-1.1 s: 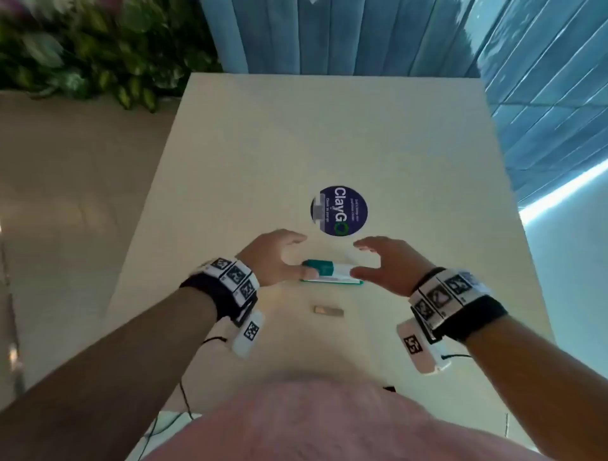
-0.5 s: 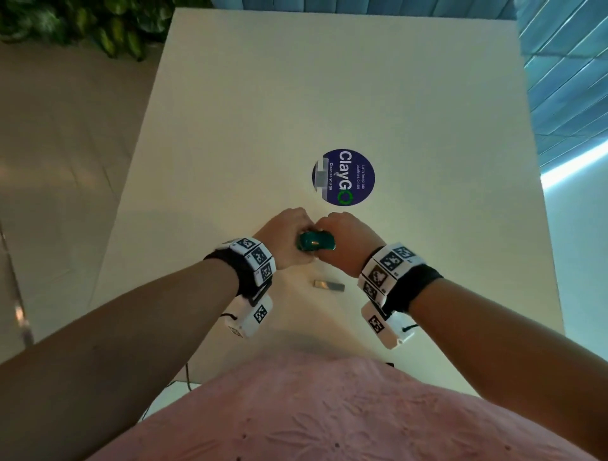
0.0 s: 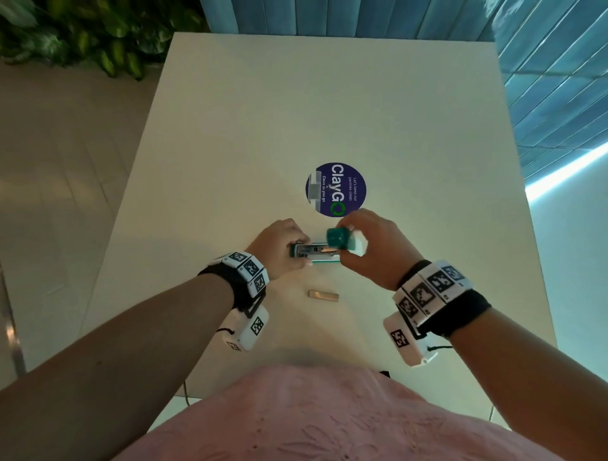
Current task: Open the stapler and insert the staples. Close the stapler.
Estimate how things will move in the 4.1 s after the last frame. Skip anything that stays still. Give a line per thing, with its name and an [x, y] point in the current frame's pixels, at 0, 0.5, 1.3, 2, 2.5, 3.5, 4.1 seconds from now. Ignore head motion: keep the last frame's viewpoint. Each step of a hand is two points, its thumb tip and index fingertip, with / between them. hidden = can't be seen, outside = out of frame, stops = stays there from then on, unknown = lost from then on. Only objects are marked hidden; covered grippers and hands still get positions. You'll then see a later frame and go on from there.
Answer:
teal and white stapler: [326, 248] [348, 249] [347, 250] [347, 250] [349, 250] [348, 250] [321, 247]
strip of metal staples: [323, 296] [323, 296] [323, 296] [319, 267] [315, 246] [309, 247] [309, 247]
left hand: [311, 265]/[309, 245] [305, 261]/[306, 240] [302, 263]/[304, 240] [327, 295]/[329, 289] [318, 250]/[317, 246] [294, 261]/[296, 241] [293, 259]/[297, 242]
right hand: [341, 251]/[336, 233] [392, 256]/[394, 243] [390, 259]/[392, 243] [390, 259]/[390, 243] [390, 258]/[389, 242] [391, 260]/[393, 243] [331, 249]/[327, 227]

